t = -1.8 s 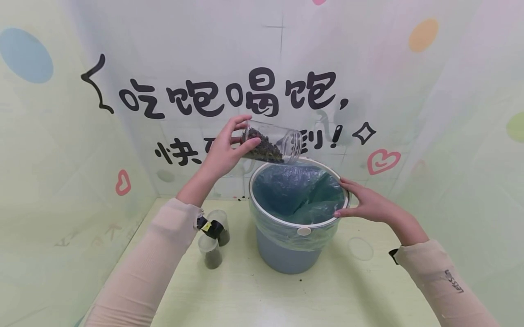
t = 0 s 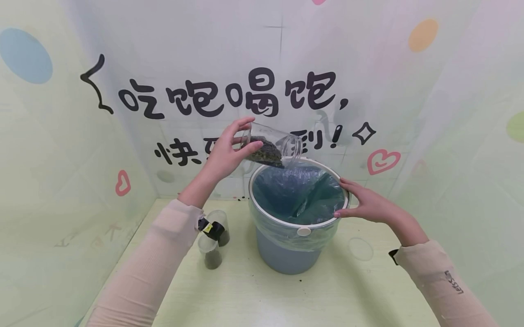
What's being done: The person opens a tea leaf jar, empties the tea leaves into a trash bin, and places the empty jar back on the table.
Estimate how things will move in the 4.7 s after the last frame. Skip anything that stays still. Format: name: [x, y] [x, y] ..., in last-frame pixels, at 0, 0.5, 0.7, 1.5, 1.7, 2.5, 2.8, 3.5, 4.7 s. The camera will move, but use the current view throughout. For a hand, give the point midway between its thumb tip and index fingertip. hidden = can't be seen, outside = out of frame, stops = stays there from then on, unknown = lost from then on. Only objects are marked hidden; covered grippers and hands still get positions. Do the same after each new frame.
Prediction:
wide clear plastic jar: [273, 145] [273, 147] [273, 148] [272, 149] [272, 150] [272, 151] [272, 151] [272, 154] [270, 160]

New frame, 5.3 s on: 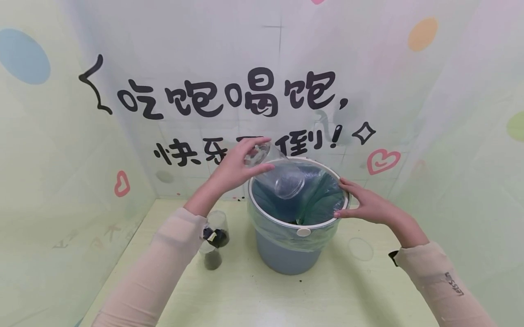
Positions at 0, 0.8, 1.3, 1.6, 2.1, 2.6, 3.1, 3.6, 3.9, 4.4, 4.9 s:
wide clear plastic jar: [275, 170] [272, 175] [277, 178] [276, 175] [275, 174] [274, 165] [268, 152] [260, 144] [251, 142] [231, 133] [209, 132]
left hand: [265, 154] [266, 160] [266, 161] [263, 158] [262, 159] [253, 156] [241, 151] [232, 149] [228, 145] [212, 143] [192, 144]

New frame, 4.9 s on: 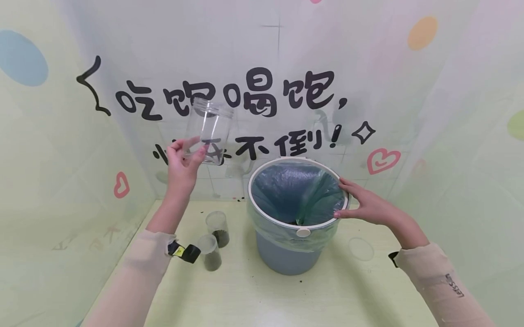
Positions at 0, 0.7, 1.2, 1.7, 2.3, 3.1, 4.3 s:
wide clear plastic jar: [207, 133] [171, 143] [153, 152] [148, 163] [141, 179] [137, 198] [148, 229]
left hand: [190, 145] [169, 150] [156, 158] [149, 166] [144, 181] [139, 204] [145, 232]

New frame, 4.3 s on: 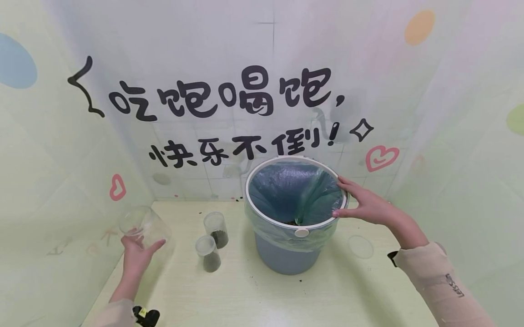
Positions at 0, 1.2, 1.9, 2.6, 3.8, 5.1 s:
wide clear plastic jar: [145, 232] [156, 250] stops
left hand: [142, 235] [149, 253] [148, 257] [140, 253] [148, 230] [182, 240]

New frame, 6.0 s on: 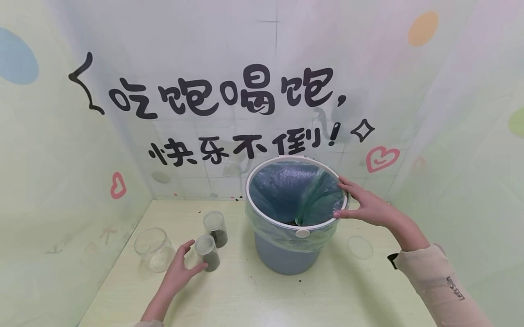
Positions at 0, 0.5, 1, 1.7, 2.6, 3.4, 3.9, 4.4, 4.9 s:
slim lidded jar of tea leaves: [208, 253] [208, 253] [207, 252] [207, 252] [207, 252] [207, 252] [204, 251] [202, 249] [199, 243]
left hand: [192, 252] [195, 256] [199, 256] [201, 257] [203, 254] [202, 254] [200, 253] [197, 249] [196, 245]

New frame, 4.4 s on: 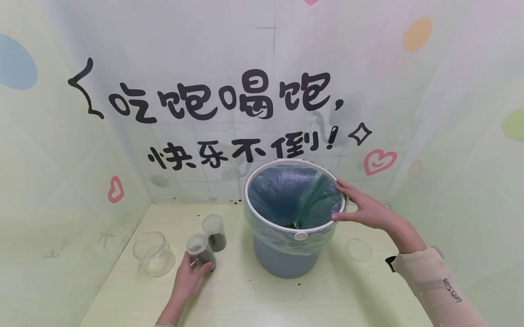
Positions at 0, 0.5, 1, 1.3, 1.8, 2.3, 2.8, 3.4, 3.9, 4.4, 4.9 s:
slim lidded jar of tea leaves: [201, 253] [198, 247] [198, 232] [203, 214] [231, 179] [259, 173] [259, 175] [262, 177] [264, 180] [266, 183] [268, 184]
left hand: [196, 253] [195, 248] [196, 234] [200, 215] [226, 181] [252, 178] [252, 179] [256, 182] [257, 184] [257, 187] [258, 188]

